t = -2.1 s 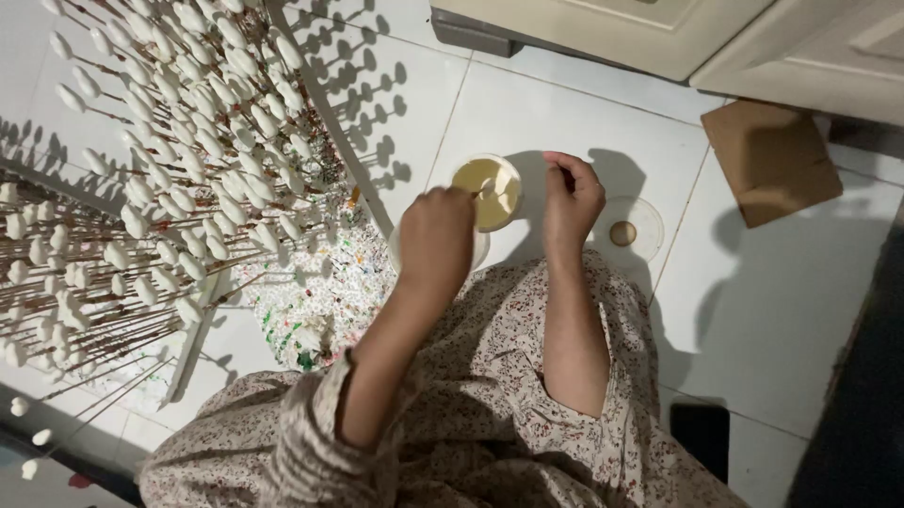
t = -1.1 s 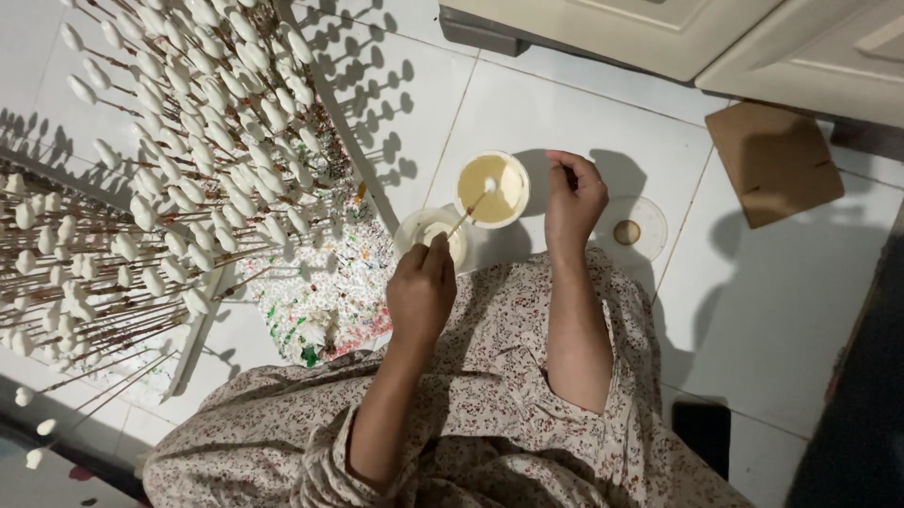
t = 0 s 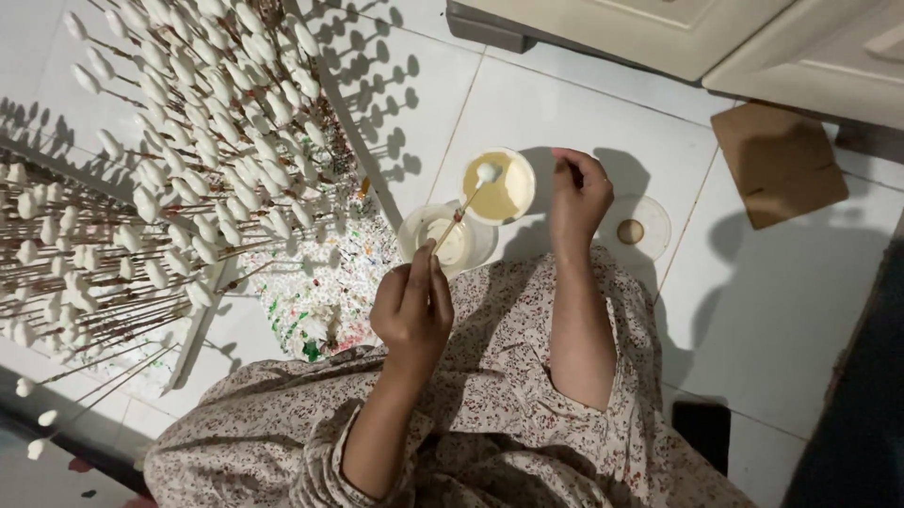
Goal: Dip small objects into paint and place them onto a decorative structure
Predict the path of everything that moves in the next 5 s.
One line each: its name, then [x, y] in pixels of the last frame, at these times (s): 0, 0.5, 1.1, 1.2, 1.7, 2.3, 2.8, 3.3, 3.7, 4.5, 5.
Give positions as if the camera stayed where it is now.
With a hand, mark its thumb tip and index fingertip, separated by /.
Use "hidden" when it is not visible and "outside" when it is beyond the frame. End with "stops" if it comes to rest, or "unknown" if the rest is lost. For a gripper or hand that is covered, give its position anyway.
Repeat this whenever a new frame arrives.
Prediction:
beaded stick with white tip: [458, 214] [458, 215] [476, 214] [478, 217] [476, 215] [461, 238] [438, 276] hidden hidden [429, 245] [416, 277]
left hand: [425, 258]/[427, 244] [426, 261]/[427, 245] [438, 256]/[440, 242] [439, 254]/[443, 241] [438, 252]/[440, 242] [425, 278]/[423, 272] [384, 279]/[386, 282] [452, 253]/[456, 253] [432, 249]/[442, 253] [401, 272]/[408, 279] [388, 315]/[388, 301]

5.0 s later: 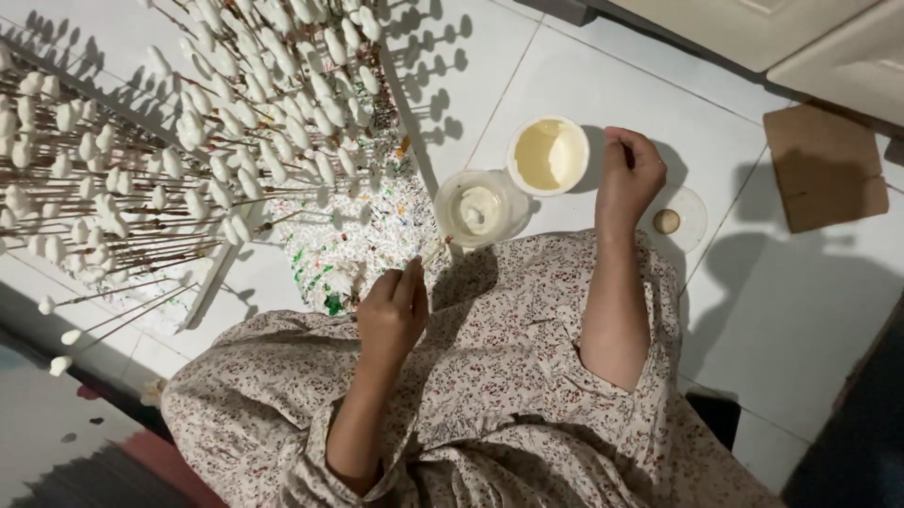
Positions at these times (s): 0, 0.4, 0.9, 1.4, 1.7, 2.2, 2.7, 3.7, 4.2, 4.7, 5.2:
beaded stick with white tip: [446, 240] [440, 236] [439, 234] [435, 240] [434, 246] [462, 134] [414, 76] [402, 76] [396, 66] [392, 70] [402, 72]
left hand: [414, 275]/[416, 261] [413, 269]/[412, 254] [415, 267]/[413, 255] [415, 276]/[420, 258] [418, 271]/[419, 270] [374, 233]/[376, 229] [372, 231]/[364, 221] [376, 234]/[363, 221] [375, 234]/[364, 222] [374, 235]/[363, 223] [345, 236]/[342, 230]
right hand: [613, 145]/[608, 132] [609, 151]/[603, 139] [612, 157]/[606, 139] [489, 245]/[487, 239] [432, 255]/[438, 252] [441, 161]/[441, 161] [403, 86]/[399, 83] [395, 96]/[388, 89] [394, 92]/[387, 103] [392, 99]/[383, 109] [399, 178]/[395, 182]

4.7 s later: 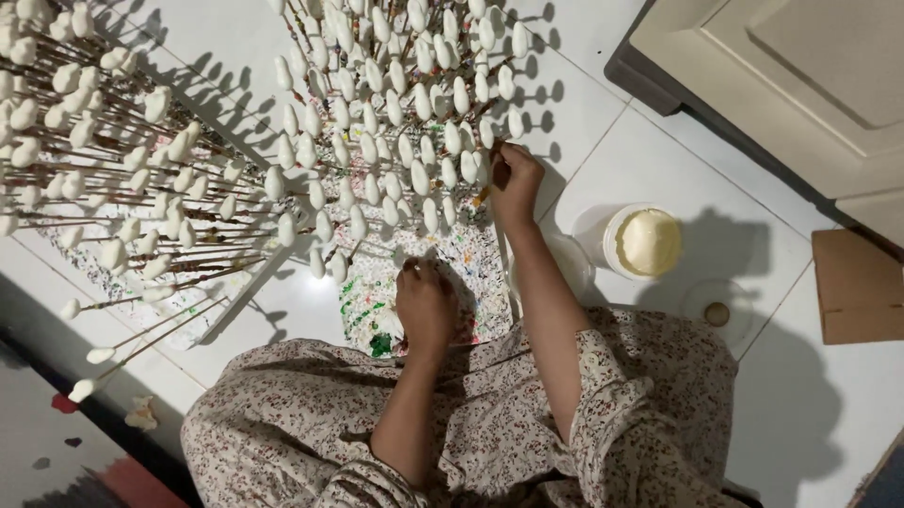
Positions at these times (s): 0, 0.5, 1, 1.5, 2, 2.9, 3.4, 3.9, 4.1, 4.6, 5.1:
red-beaded stick with white tip: hidden hidden hidden [215, 277] [218, 323] [652, 253] [584, 227] [592, 222] [600, 225] [653, 253] [628, 263]
left hand: [441, 282]/[432, 268] [420, 282]/[416, 275] [270, 299]/[261, 292] [224, 284]/[223, 278] [228, 315]/[224, 318] [602, 275]/[614, 268] [625, 227]/[632, 232] [621, 232]/[629, 234] [625, 237]/[632, 241] [614, 283]/[620, 273] [589, 291]/[594, 288]
right hand: [496, 158]/[486, 166] [486, 234]/[483, 238] [387, 281]/[383, 273] [364, 294]/[357, 287] [387, 291]/[380, 284] [718, 248]/[726, 236] [721, 240]/[727, 228] [721, 242]/[728, 228] [723, 242]/[729, 227] [724, 241]/[728, 228] [716, 238]/[720, 229]

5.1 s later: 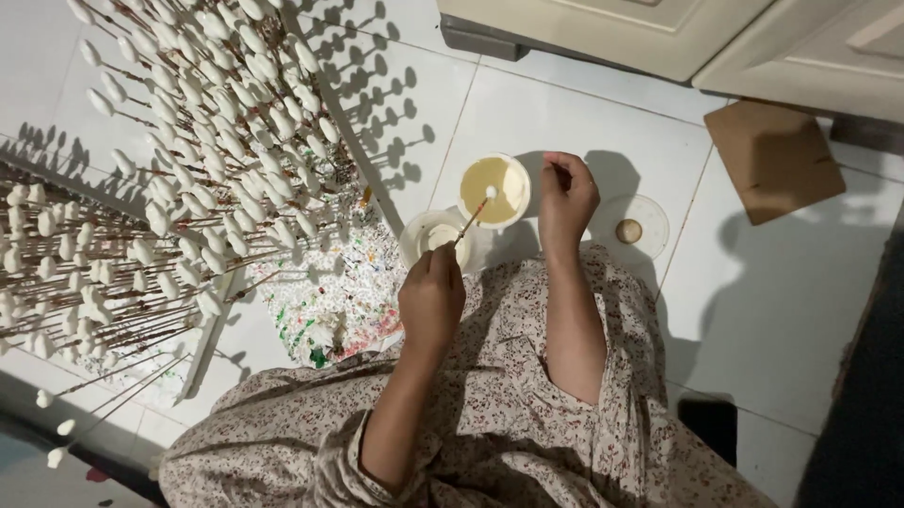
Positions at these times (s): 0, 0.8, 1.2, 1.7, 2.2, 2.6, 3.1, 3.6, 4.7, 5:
red-beaded stick with white tip: [473, 217] [471, 220] [471, 210] [472, 220] [476, 209] [478, 215] [474, 214] [476, 219] [473, 239] [465, 234]
left hand: [447, 254]/[449, 250] [445, 255]/[446, 249] [449, 254]/[448, 246] [440, 267]/[441, 258] [447, 251]/[449, 242] [442, 256]/[447, 245] [437, 254]/[444, 246] [439, 261]/[443, 249] [440, 283]/[448, 279] [436, 275]/[441, 269]

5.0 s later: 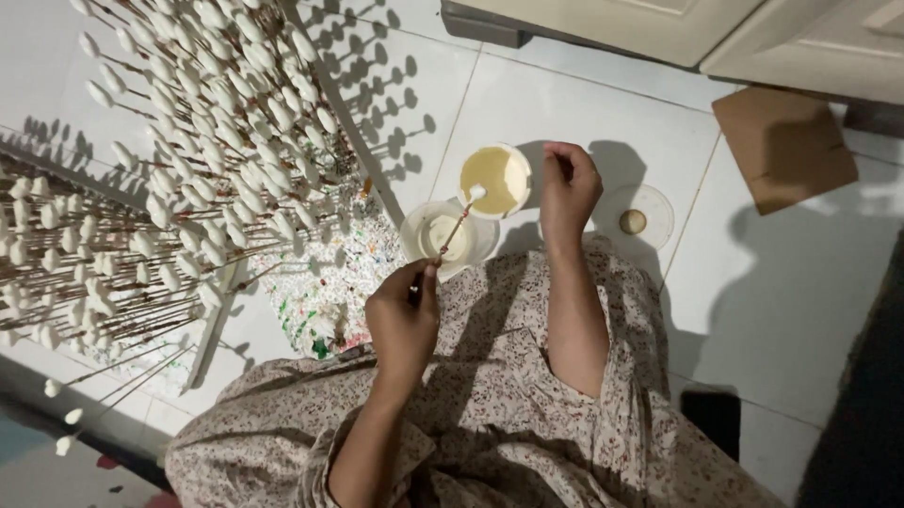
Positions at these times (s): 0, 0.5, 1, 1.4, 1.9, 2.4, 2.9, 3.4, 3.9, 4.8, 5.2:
red-beaded stick with white tip: [458, 226] [462, 242] [441, 261] [447, 305] [373, 253] [393, 263] [398, 257] [430, 250] [425, 263] [429, 252] [421, 173]
left hand: [428, 268]/[434, 261] [413, 277]/[420, 264] [407, 289]/[410, 281] [390, 305]/[400, 307] [420, 265]/[425, 260] [429, 249]/[432, 254] [432, 257]/[427, 255] [402, 282]/[406, 269] [404, 299]/[404, 286] [411, 308]/[413, 301] [347, 276]/[348, 270]
right hand: [549, 156]/[544, 146] [549, 158]/[544, 148] [549, 160]/[545, 149] [551, 158]/[546, 148] [554, 163]/[550, 153] [558, 159]/[555, 149] [558, 162]/[555, 150] [559, 159]/[554, 149] [545, 173]/[544, 165] [416, 273]/[421, 265] [403, 195]/[404, 185]

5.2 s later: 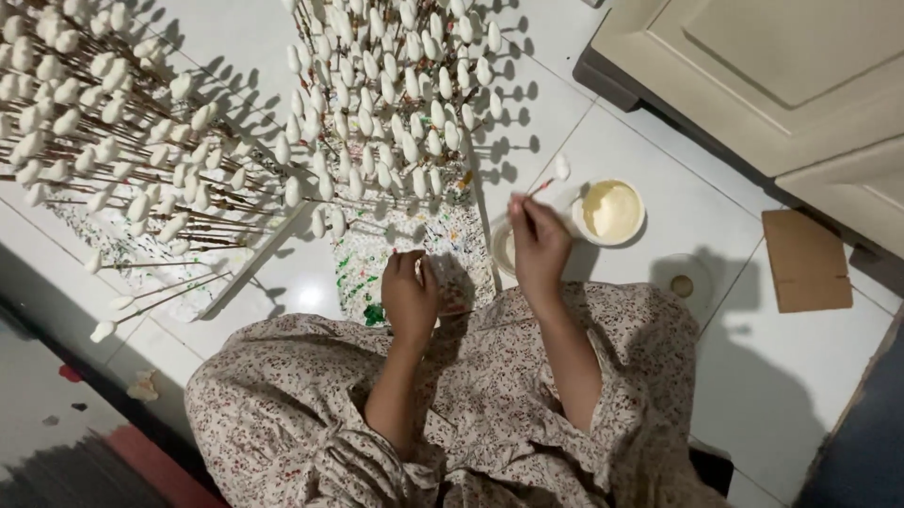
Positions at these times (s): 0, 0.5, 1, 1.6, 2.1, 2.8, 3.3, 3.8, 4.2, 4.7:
red-beaded stick with white tip: [538, 189] [488, 158] [483, 155] [482, 151] [483, 148] [467, 154] [467, 154] [467, 154] [467, 154] hidden
dark-beaded stick with white tip: hidden hidden hidden hidden hidden hidden [170, 268] [170, 272] [152, 324] [337, 320]
left hand: [423, 260]/[424, 255] [432, 258]/[421, 244] [435, 260]/[423, 246] [437, 263]/[422, 246] [435, 262]/[421, 248] [283, 297]/[284, 296] [177, 281]/[160, 275] [169, 278]/[167, 275] [152, 317]/[148, 316] [344, 335]/[334, 324]
right hand: [514, 203]/[517, 195] [483, 164]/[479, 160] [476, 165]/[470, 162] [471, 165]/[466, 164] [468, 169]/[466, 174] [386, 271]/[379, 262] [256, 285]/[248, 275] [233, 257]/[230, 247] [211, 279]/[196, 264] [367, 289]/[367, 284]

